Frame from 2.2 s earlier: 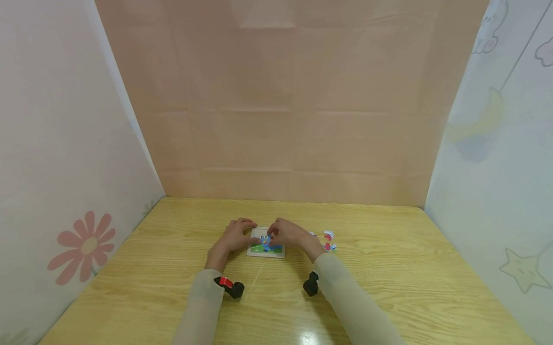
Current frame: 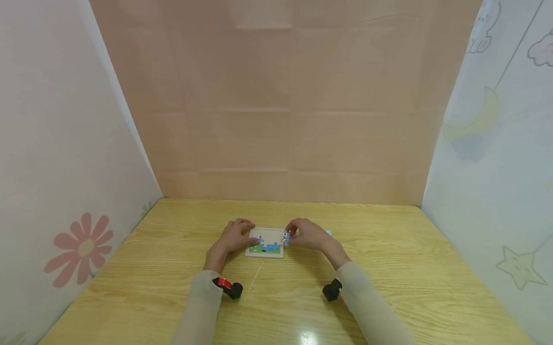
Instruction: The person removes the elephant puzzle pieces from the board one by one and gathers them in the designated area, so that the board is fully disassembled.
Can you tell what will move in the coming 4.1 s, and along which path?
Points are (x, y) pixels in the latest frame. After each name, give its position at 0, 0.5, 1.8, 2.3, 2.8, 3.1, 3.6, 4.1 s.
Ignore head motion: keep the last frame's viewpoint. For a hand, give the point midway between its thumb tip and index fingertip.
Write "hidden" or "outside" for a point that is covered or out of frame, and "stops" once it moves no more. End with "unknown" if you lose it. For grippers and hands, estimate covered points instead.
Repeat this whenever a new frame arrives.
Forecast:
blue elephant eye puzzle piece: (287, 238) (293, 239) (307, 242) (309, 246) (309, 246) (309, 245) (308, 246) (310, 250)
right hand: (292, 239) (298, 241) (313, 244) (315, 248) (315, 248) (315, 247) (311, 245) (298, 241)

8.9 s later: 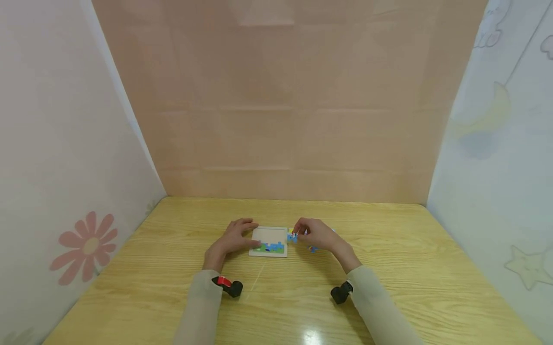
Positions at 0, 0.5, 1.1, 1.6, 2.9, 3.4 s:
right hand: (300, 238) (304, 241) (304, 241) (293, 243) (281, 250) (282, 246)

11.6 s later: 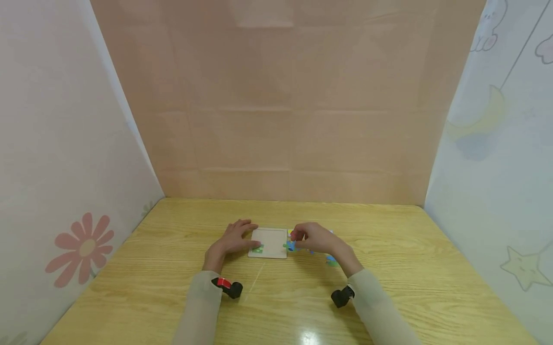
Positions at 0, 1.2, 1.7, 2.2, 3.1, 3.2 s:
blue and green elephant legs puzzle piece: (291, 246) (310, 259) stops
right hand: (298, 247) (318, 259) (319, 257) (307, 250) (271, 243) (269, 243)

